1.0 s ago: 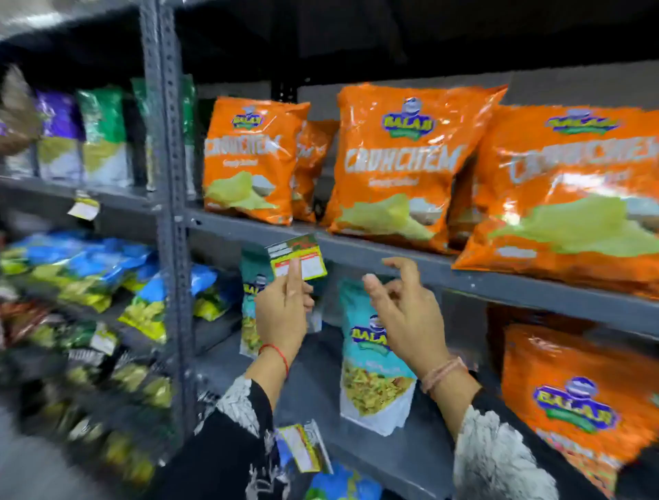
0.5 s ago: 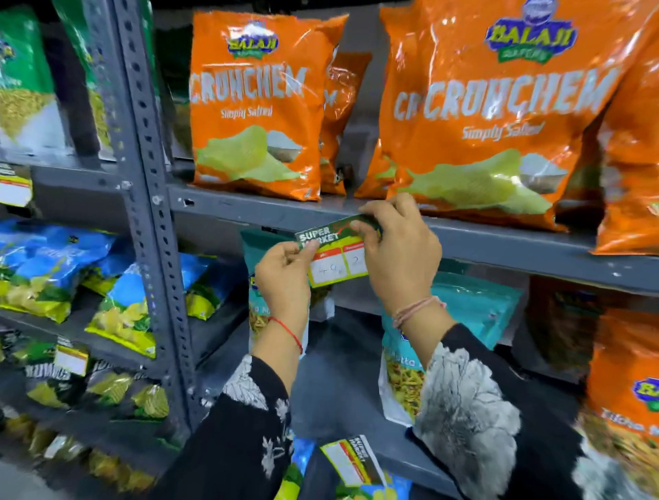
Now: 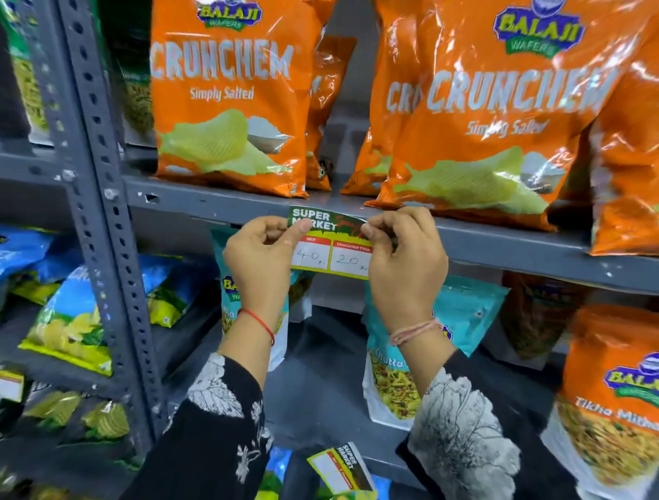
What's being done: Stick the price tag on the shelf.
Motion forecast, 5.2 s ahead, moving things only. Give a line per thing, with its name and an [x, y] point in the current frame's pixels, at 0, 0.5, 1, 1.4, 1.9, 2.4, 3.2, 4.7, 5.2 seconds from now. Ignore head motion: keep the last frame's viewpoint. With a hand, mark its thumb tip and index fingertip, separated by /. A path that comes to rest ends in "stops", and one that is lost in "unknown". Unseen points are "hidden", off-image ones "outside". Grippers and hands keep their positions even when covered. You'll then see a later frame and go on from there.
green and yellow price tag: [329, 243] [330, 245] [325, 257] stops
left hand: [306, 215]/[295, 223] [307, 216]/[287, 234] [422, 324]/[409, 343] outside outside outside outside outside outside
right hand: [372, 221]/[371, 227] [368, 217]/[376, 210] [510, 324]/[541, 306] outside outside outside outside outside outside/[422, 490]

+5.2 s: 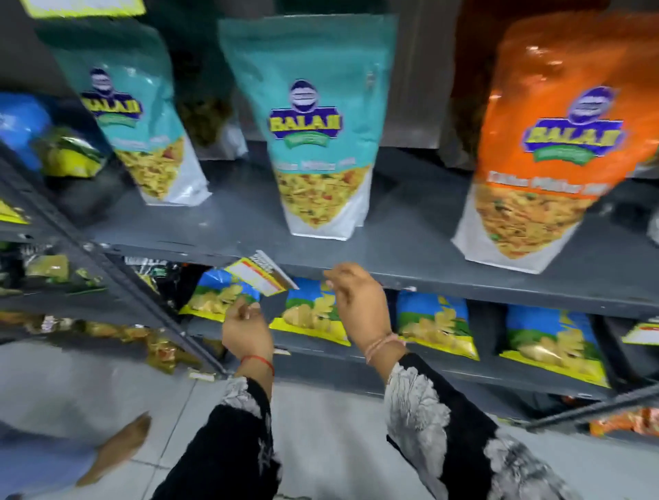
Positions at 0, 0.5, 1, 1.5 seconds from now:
green and yellow price tag: [261, 273] [281, 288] [295, 285] [295, 280]
left hand: [256, 305]/[249, 299] [251, 270]/[256, 267] [270, 275]/[265, 273] [263, 283]/[254, 291]
right hand: [336, 288]/[327, 280] [291, 296]/[291, 295] [314, 276]/[315, 283] [319, 269]/[340, 276]

